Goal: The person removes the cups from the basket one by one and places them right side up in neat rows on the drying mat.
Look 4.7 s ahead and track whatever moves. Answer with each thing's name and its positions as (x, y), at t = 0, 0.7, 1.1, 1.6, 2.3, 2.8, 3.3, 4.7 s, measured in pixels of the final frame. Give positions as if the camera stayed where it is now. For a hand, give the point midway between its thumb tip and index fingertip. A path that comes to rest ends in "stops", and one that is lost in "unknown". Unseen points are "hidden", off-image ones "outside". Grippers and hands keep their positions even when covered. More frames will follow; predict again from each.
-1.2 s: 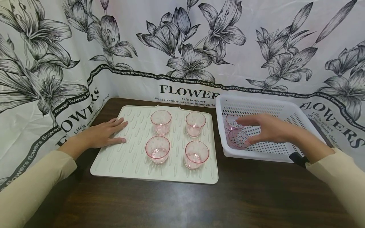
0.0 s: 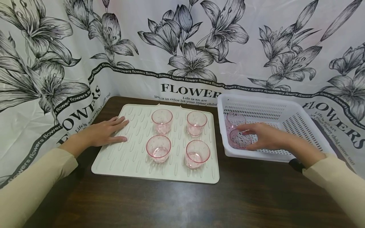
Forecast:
pink translucent cup: (240, 139) (245, 132) (250, 121) (240, 109) (201, 96) (168, 98) (148, 102) (136, 117)
right hand: (236, 140) (244, 131) (248, 119) (239, 105) (199, 92) (164, 94) (144, 98) (129, 113)

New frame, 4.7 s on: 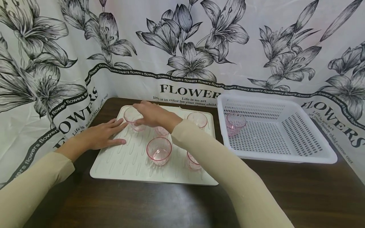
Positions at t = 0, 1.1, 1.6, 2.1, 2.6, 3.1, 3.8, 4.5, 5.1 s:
pink translucent cup: (235, 124) (235, 124) (235, 124) (235, 124) (235, 124) (236, 124) (241, 117) (240, 96) (214, 93)
right hand: (128, 114) (145, 98) (190, 87) (225, 107) (232, 119) (232, 121) (238, 113) (239, 90) (211, 86)

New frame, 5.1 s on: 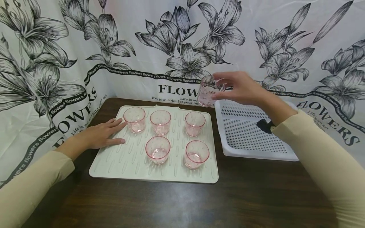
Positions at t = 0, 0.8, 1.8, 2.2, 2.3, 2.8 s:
pink translucent cup: (210, 91) (166, 103) (121, 139) (121, 148) (121, 148) hidden
right hand: (209, 86) (162, 99) (113, 139) (115, 147) (116, 148) unknown

